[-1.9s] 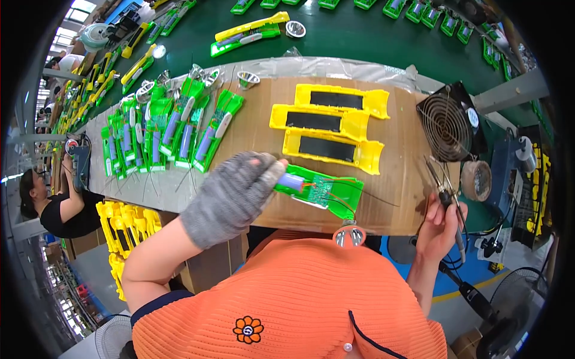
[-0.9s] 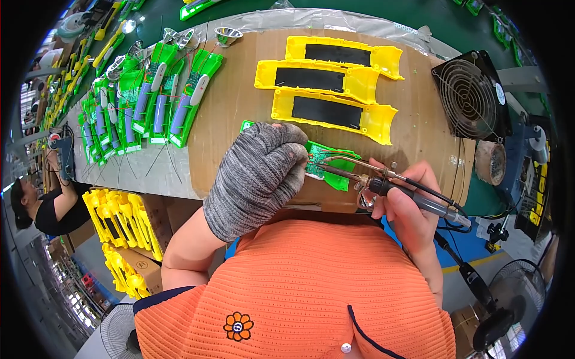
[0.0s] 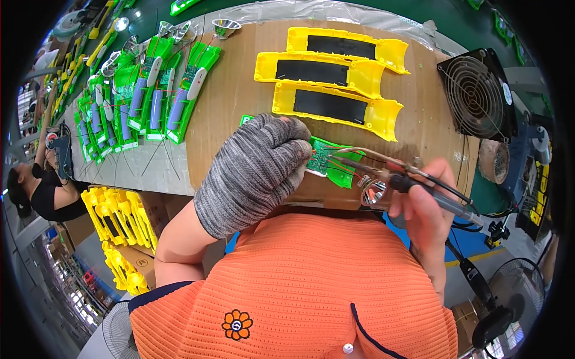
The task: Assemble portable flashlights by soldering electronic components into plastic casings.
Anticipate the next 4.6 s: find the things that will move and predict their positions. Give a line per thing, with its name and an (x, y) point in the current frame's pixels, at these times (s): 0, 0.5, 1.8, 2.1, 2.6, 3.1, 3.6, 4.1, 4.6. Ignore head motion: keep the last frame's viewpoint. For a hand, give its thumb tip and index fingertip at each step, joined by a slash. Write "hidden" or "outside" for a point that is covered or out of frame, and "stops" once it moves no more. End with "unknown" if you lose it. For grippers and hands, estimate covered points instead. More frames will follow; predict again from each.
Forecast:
soldering iron with solder feed tube: (406, 185) (447, 177) (430, 156) (421, 156) (412, 156) (415, 158) (440, 160) (436, 165) (412, 161)
yellow casing half with black panel: (335, 108) (335, 108) (375, 140) (373, 138) (373, 139) (373, 139) (377, 139) (381, 139) (373, 138)
left hand: (301, 165)/(309, 151) (300, 164)/(313, 151) (341, 131)/(337, 119) (333, 127)/(335, 119) (334, 128)/(337, 121) (335, 127)/(332, 120) (331, 128)/(332, 120) (329, 131)/(337, 118) (322, 122)/(327, 118)
right hand: (414, 187)/(422, 178) (460, 180)/(457, 180) (439, 158)/(444, 154) (433, 156)/(439, 151) (416, 157)/(425, 154) (423, 158)/(430, 156) (453, 164)/(452, 158) (445, 172)/(449, 164) (417, 164)/(424, 159)

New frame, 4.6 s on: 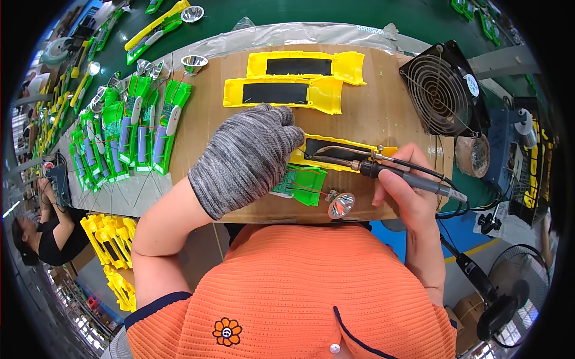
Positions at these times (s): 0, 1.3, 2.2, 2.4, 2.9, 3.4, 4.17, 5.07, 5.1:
soldering iron with solder feed tube: (377, 171) (411, 170) (396, 175) (404, 176) (407, 182) (399, 181) (398, 181) (430, 175) (431, 174)
yellow casing half with black panel: (336, 153) (338, 153) (329, 152) (323, 147) (335, 151) stops
left hand: (287, 145)/(291, 140) (284, 147)/(289, 138) (297, 178)/(304, 165) (325, 174)/(329, 162) (320, 162)/(319, 155) stops
right hand: (382, 173)/(391, 167) (421, 175)/(425, 165) (408, 174)/(402, 174) (417, 180)/(412, 173) (409, 184)/(422, 178) (398, 186)/(411, 181) (398, 187)/(410, 181) (431, 181)/(438, 178) (440, 179)/(442, 177)

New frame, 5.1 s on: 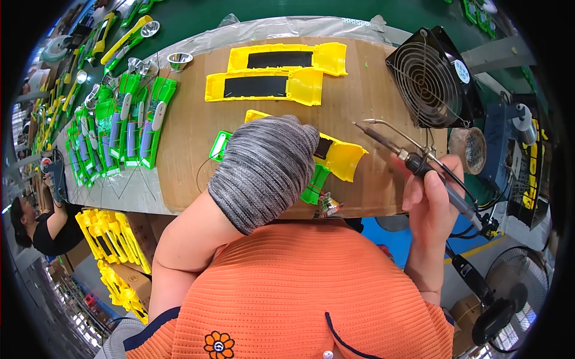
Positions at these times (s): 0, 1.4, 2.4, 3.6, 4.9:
soldering iron with solder feed tube: (420, 167) (385, 156) (350, 184) (337, 194) (407, 166)
green flashlight casing with battery, circuit board and reflector: (314, 183) (314, 183) (262, 158) (261, 158) (176, 8)
yellow casing half with black panel: (320, 145) (266, 117) (266, 117) (266, 117) (177, 0)
left hand: (304, 153)/(299, 146) (181, 147)/(198, 136) (244, 167)/(249, 160) (248, 170)/(251, 158) (179, 26)/outside
right hand: (428, 172)/(432, 171) (397, 159)/(396, 160) (356, 189)/(367, 181) (338, 198)/(354, 191) (416, 169)/(414, 177)

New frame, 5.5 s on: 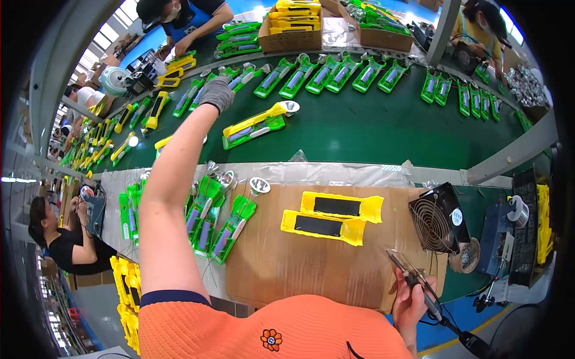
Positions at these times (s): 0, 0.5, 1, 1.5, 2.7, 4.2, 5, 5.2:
soldering iron with solder feed tube: (414, 280) (417, 286) (374, 294) (367, 287) (386, 287) (393, 250) (389, 274) (388, 273)
yellow casing half with black panel: (322, 226) (322, 226) (322, 226) (322, 226) (322, 226) (322, 226) (362, 263) (361, 263)
green flashlight casing with battery, circuit board and reflector: hidden (308, 259) (319, 265) (319, 265) (320, 267) (311, 264) (329, 275) (329, 275)
left hand: (230, 92)/(226, 81) (277, 262)/(298, 244) (310, 276)/(315, 269) (308, 272)/(312, 266) (310, 269)/(309, 266) (294, 243)/(298, 238) (337, 251)/(339, 247) (337, 250)/(340, 246)
right hand: (419, 283)/(418, 286) (424, 292)/(425, 289) (381, 298)/(389, 293) (371, 291)/(380, 285) (391, 288)/(398, 283) (401, 251)/(403, 250) (394, 275)/(400, 272) (393, 274)/(400, 272)

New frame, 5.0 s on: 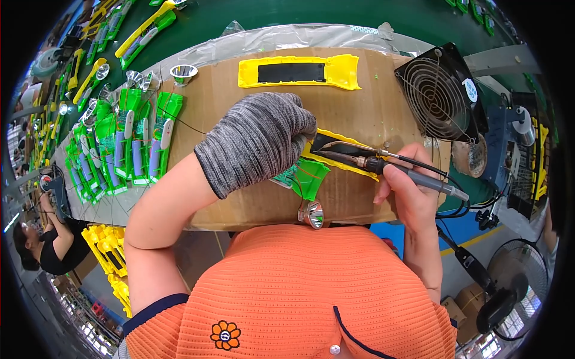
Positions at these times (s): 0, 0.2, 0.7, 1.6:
soldering iron with solder feed tube: (379, 167) (378, 166) (386, 165) (407, 175)
left hand: (300, 138)/(302, 132) (299, 136)/(304, 130) (298, 137)/(303, 130) (291, 176)/(298, 164)
right hand: (387, 168)/(395, 164) (385, 167)/(394, 165) (394, 166)/(402, 162) (417, 179)/(420, 173)

